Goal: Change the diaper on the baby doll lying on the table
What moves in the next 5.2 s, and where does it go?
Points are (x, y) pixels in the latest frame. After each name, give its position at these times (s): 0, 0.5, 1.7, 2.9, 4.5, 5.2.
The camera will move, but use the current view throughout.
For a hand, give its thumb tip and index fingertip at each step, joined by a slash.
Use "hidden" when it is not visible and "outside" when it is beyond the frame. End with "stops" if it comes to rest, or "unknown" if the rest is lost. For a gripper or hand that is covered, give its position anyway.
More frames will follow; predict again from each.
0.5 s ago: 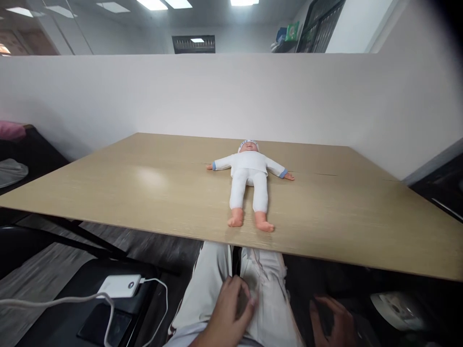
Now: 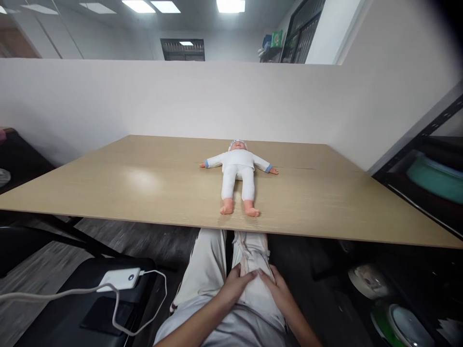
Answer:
white disposable diaper: (252, 270) (264, 269) (240, 266) (234, 242) hidden (236, 187)
left hand: (261, 270)/(258, 265) (254, 318)/(251, 276) (235, 275)/(236, 273) (239, 202)/(248, 200) (245, 156)/(250, 149) (223, 189)/(232, 180)
right hand: (261, 268)/(259, 267) (281, 322)/(283, 301) (228, 234)/(226, 213) (229, 235)/(228, 215) unknown

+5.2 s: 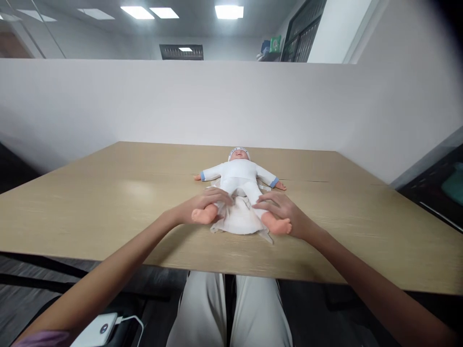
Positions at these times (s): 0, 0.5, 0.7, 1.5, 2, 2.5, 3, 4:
white disposable diaper: (240, 212) (240, 212) (240, 212) (241, 188) (239, 191) stops
left hand: (222, 219)/(234, 206) (211, 223)/(228, 216) (221, 221)/(232, 213) (235, 170)/(231, 175) (233, 169)/(226, 179) (238, 167)/(240, 166) (261, 184)/(255, 180) (255, 189)/(256, 162)
right hand: (269, 214)/(254, 207) (271, 216)/(258, 219) (269, 213)/(257, 214) (256, 176)/(255, 182) (249, 174)/(249, 179) (267, 189)/(272, 190) (265, 195)/(273, 197) (252, 181)/(249, 177)

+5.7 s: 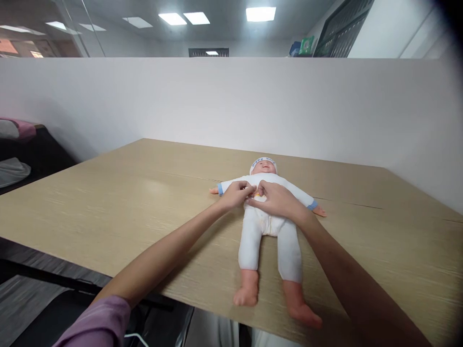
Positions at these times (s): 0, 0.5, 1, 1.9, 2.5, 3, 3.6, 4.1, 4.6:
left hand: (258, 187)/(249, 196) (254, 191)/(252, 189) (263, 209)/(262, 211) (265, 227)/(250, 228) (263, 227)/(255, 226) (263, 227)/(255, 224) (262, 224)/(250, 212) (265, 226)/(260, 223) (264, 218)/(261, 217)
right hand: (248, 199)/(262, 197) (260, 189)/(267, 195) (278, 193)/(279, 190) (273, 234)/(272, 231) (270, 241)/(268, 230) (270, 238)/(271, 231) (277, 228)/(281, 227) (273, 232)/(273, 231) (275, 233)/(275, 225)

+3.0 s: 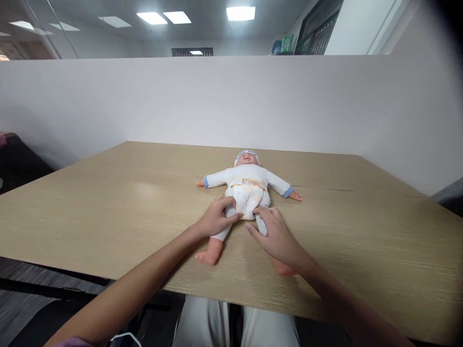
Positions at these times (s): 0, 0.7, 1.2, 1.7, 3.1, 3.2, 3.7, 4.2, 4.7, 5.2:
left hand: (243, 214)/(236, 213) (241, 212)/(232, 202) (243, 213)/(240, 212) (241, 205)/(241, 206) (239, 200)/(239, 205) (238, 199)/(239, 205) (237, 199)/(236, 206) (238, 199)/(235, 207) (235, 198)/(229, 201) (224, 186)/(219, 176)
right hand: (250, 224)/(250, 218) (256, 214)/(260, 213) (253, 218)/(253, 218) (254, 219)/(255, 212) (256, 211)/(259, 215) (257, 211)/(258, 215) (259, 209)/(261, 212) (260, 209)/(263, 214) (264, 205)/(267, 213) (276, 190)/(278, 177)

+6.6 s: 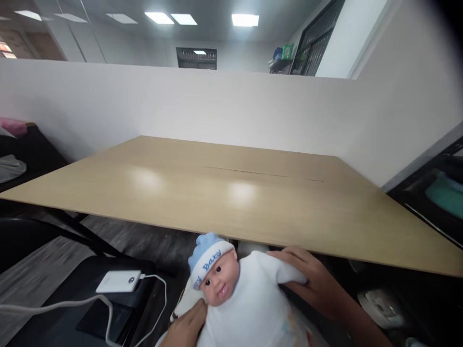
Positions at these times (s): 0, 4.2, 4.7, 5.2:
baby doll in white outfit: (264, 323) (242, 327) stops
white disposable diaper: (299, 328) (265, 284) stops
left hand: (227, 318)/(228, 288) outside/(286, 344) outside outside/(285, 345)
right hand: (282, 275)/(268, 252) (281, 253)/(278, 258) (288, 269)/(288, 266) unknown

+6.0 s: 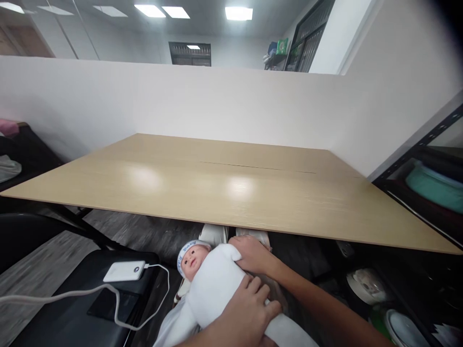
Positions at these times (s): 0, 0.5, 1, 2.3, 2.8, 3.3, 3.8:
baby doll in white outfit: (233, 301) (264, 306) (260, 236) (247, 185) (244, 164) stops
left hand: (280, 346)/(277, 309) (205, 294)/(203, 282) (229, 216)/(225, 202) (220, 175)/(217, 171) (219, 160)/(215, 155) stops
right hand: (237, 256)/(232, 252) (268, 241)/(265, 230) (280, 212)/(280, 209) (270, 181)/(270, 178) (265, 165)/(267, 162) (268, 165)/(271, 161) (268, 165)/(273, 163)

